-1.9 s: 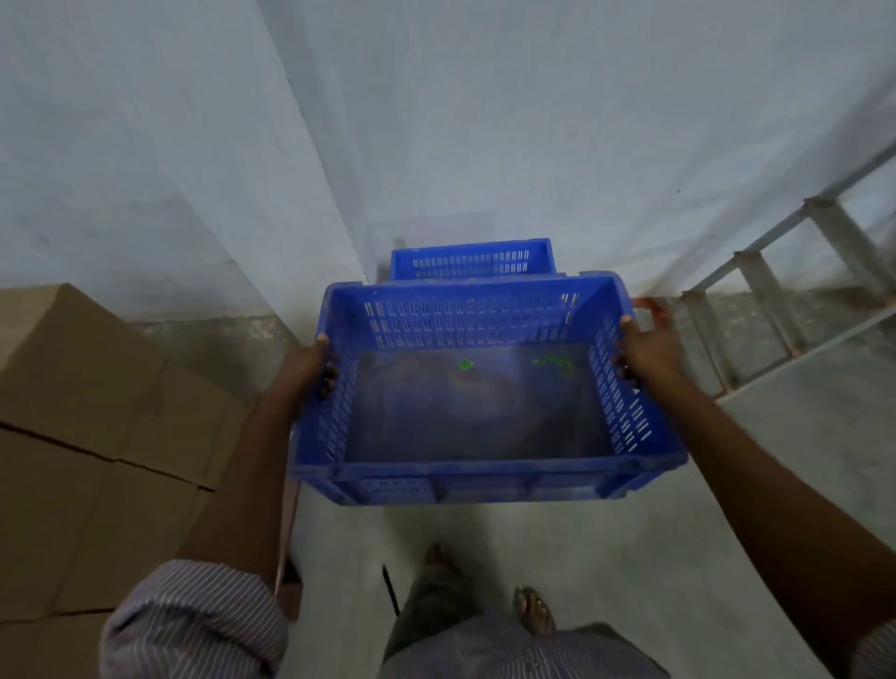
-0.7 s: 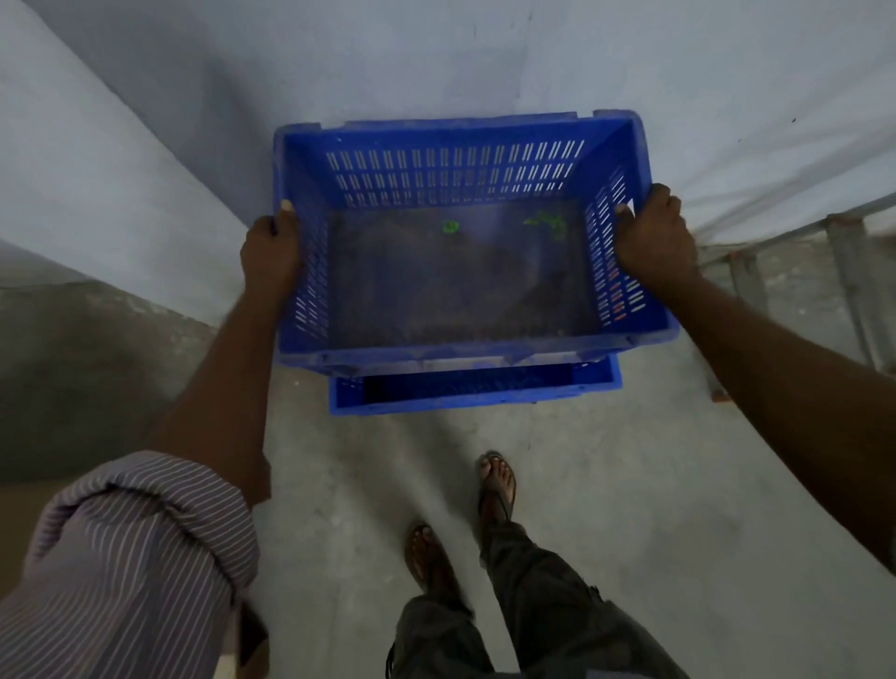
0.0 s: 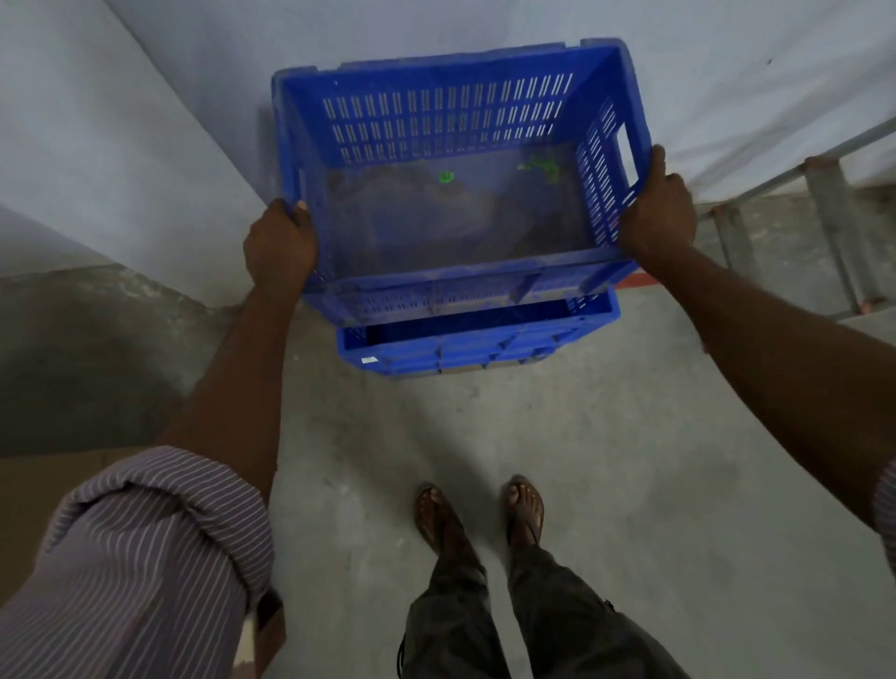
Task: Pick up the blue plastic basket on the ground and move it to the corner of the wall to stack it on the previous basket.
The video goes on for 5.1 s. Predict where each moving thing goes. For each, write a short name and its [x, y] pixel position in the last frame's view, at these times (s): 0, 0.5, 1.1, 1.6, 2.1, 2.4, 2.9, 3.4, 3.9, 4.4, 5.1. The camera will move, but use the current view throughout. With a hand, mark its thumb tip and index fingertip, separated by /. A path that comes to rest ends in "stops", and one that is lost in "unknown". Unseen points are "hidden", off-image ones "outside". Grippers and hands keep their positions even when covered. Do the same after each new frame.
blue plastic basket with solid bottom and green marks: [459, 189] [455, 202] [453, 215] [449, 212] [453, 213] [456, 214] [462, 211] stops
left hand: [295, 203]/[287, 218] [302, 232]/[288, 242] [304, 257]/[290, 273] [303, 258]/[290, 272] [303, 266]/[293, 275] [341, 265]/[318, 247] [466, 326]/[420, 323] [435, 350]/[411, 325] outside outside unknown
right hand: [630, 211]/[660, 153] [646, 240]/[679, 174] [651, 245]/[677, 180] [652, 244]/[679, 185] [654, 242]/[679, 183] [654, 231]/[674, 189] [622, 270]/[629, 288] [669, 324]/[654, 311] outside outside outside

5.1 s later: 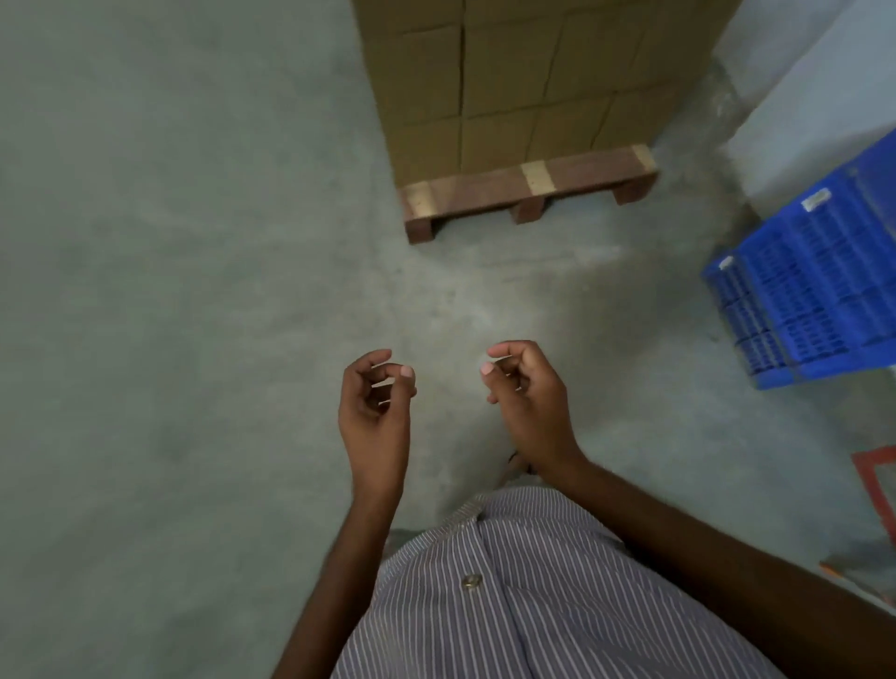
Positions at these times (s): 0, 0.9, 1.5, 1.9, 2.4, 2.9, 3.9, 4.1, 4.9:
left hand: [390, 379]/[375, 367] outside outside outside outside outside outside outside outside
right hand: [475, 374]/[478, 366] outside outside outside outside outside outside outside outside

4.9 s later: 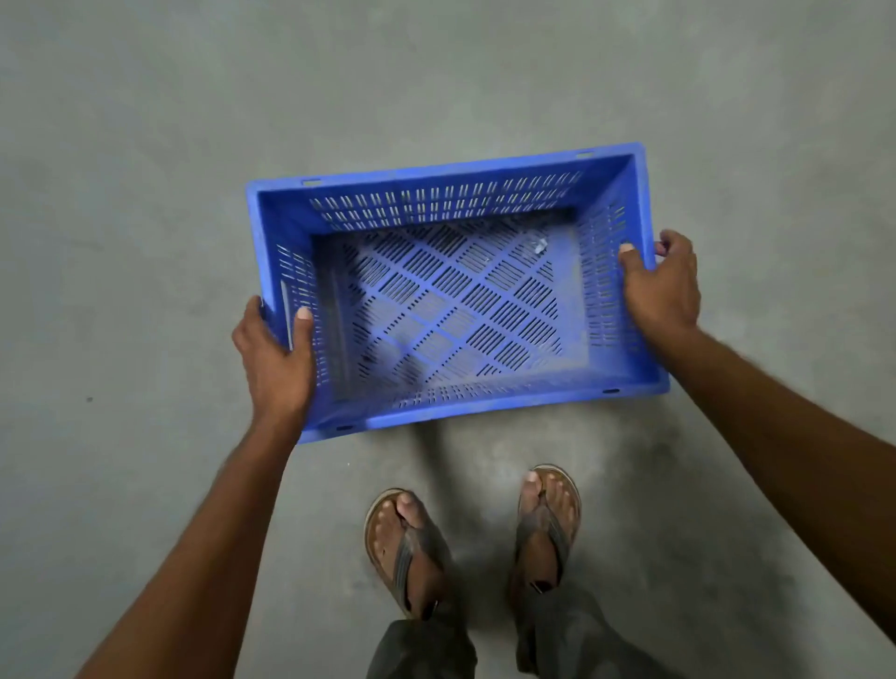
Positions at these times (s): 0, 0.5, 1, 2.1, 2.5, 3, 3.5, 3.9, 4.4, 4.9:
blue plastic basket with lattice bottom: [455, 291] [457, 294] [494, 305] hidden hidden hidden hidden hidden hidden hidden
left hand: [302, 316]/[265, 303] [267, 281]/[291, 302] [131, 178]/[195, 274] unknown
right hand: [625, 250]/[654, 242] [646, 221]/[621, 255] [868, 149]/[808, 235] unknown

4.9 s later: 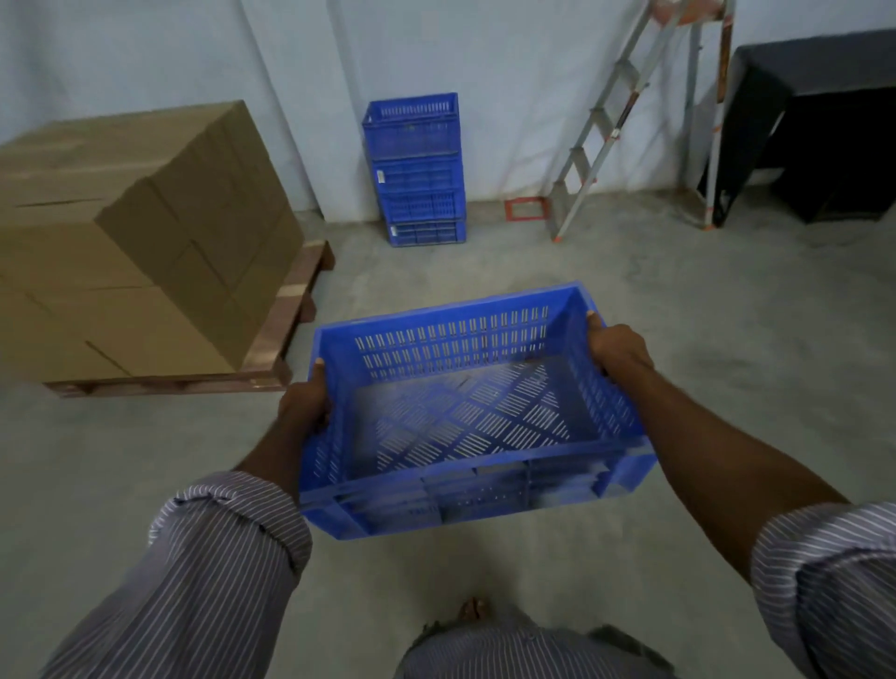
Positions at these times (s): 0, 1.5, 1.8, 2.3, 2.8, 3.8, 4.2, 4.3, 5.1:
blue plastic basket with lattice bottom: [469, 413] [409, 102] [411, 79] [403, 70] [405, 75] [407, 78] [406, 80] [407, 89] [404, 73]
left hand: [323, 346]/[328, 397] [346, 66]/[348, 86] [353, 49]/[356, 74] [352, 45]/[353, 69] [361, 51]/[361, 73] [360, 60]/[362, 76] [360, 60]/[362, 75] [361, 62]/[362, 77] [363, 75]/[353, 71]
right hand: [585, 300]/[596, 346] [468, 59]/[465, 74] [461, 37]/[462, 63] [447, 36]/[450, 53] [446, 47]/[453, 65] [452, 57]/[456, 66] [450, 55]/[455, 68] unknown

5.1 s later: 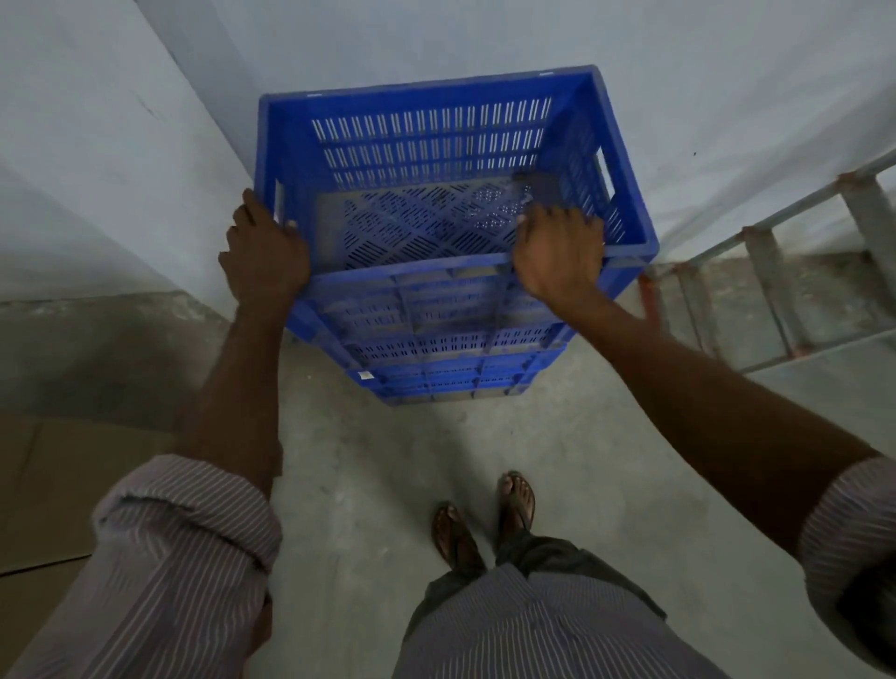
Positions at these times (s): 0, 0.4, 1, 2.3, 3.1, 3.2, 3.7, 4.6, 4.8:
blue plastic basket with lattice bottom: [445, 207] [444, 205] [450, 211] [448, 238] stops
left hand: [291, 222]/[249, 195] [308, 215]/[257, 187] [374, 296]/[350, 262] [471, 371]/[463, 365] [465, 354]/[463, 353] [465, 357]/[464, 353] [478, 385]/[478, 377] [484, 376]/[485, 374] [480, 392]/[473, 388]
right hand: [533, 215]/[545, 214] [509, 208]/[529, 235] [591, 266]/[600, 237] [539, 367]/[539, 359] [543, 350]/[541, 346] [543, 352]/[541, 346] [537, 378]/[541, 367] [538, 375]/[542, 375] [525, 389]/[528, 390]

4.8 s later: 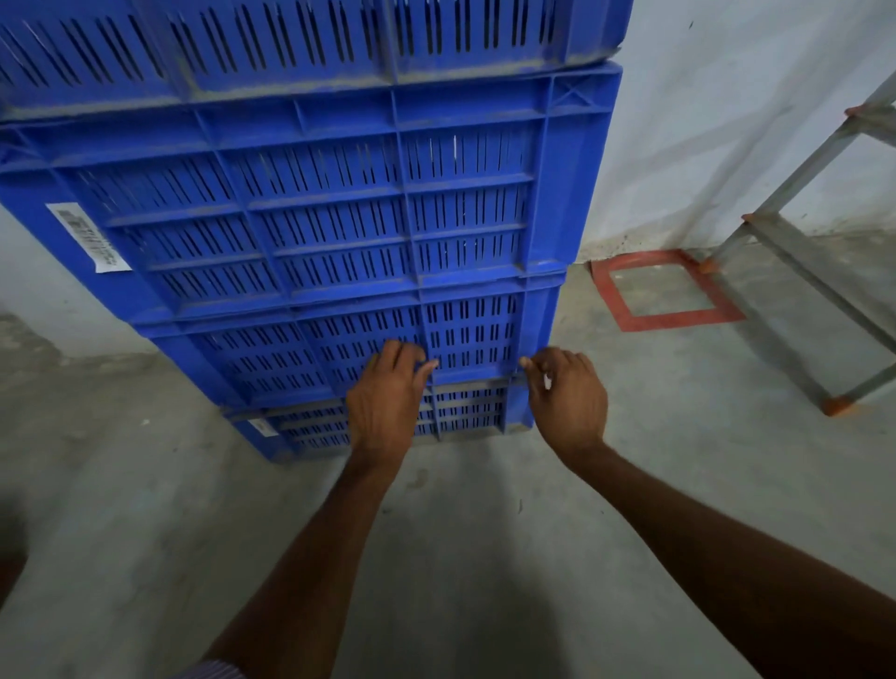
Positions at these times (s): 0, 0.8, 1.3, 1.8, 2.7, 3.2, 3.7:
left hand: [428, 361]/[413, 354] [438, 393]/[429, 383] [424, 375]/[417, 374] [169, 182]/[155, 150] unknown
right hand: [531, 354]/[540, 365] [527, 363]/[526, 376] [517, 360]/[516, 375] [382, 214]/[388, 167] unknown

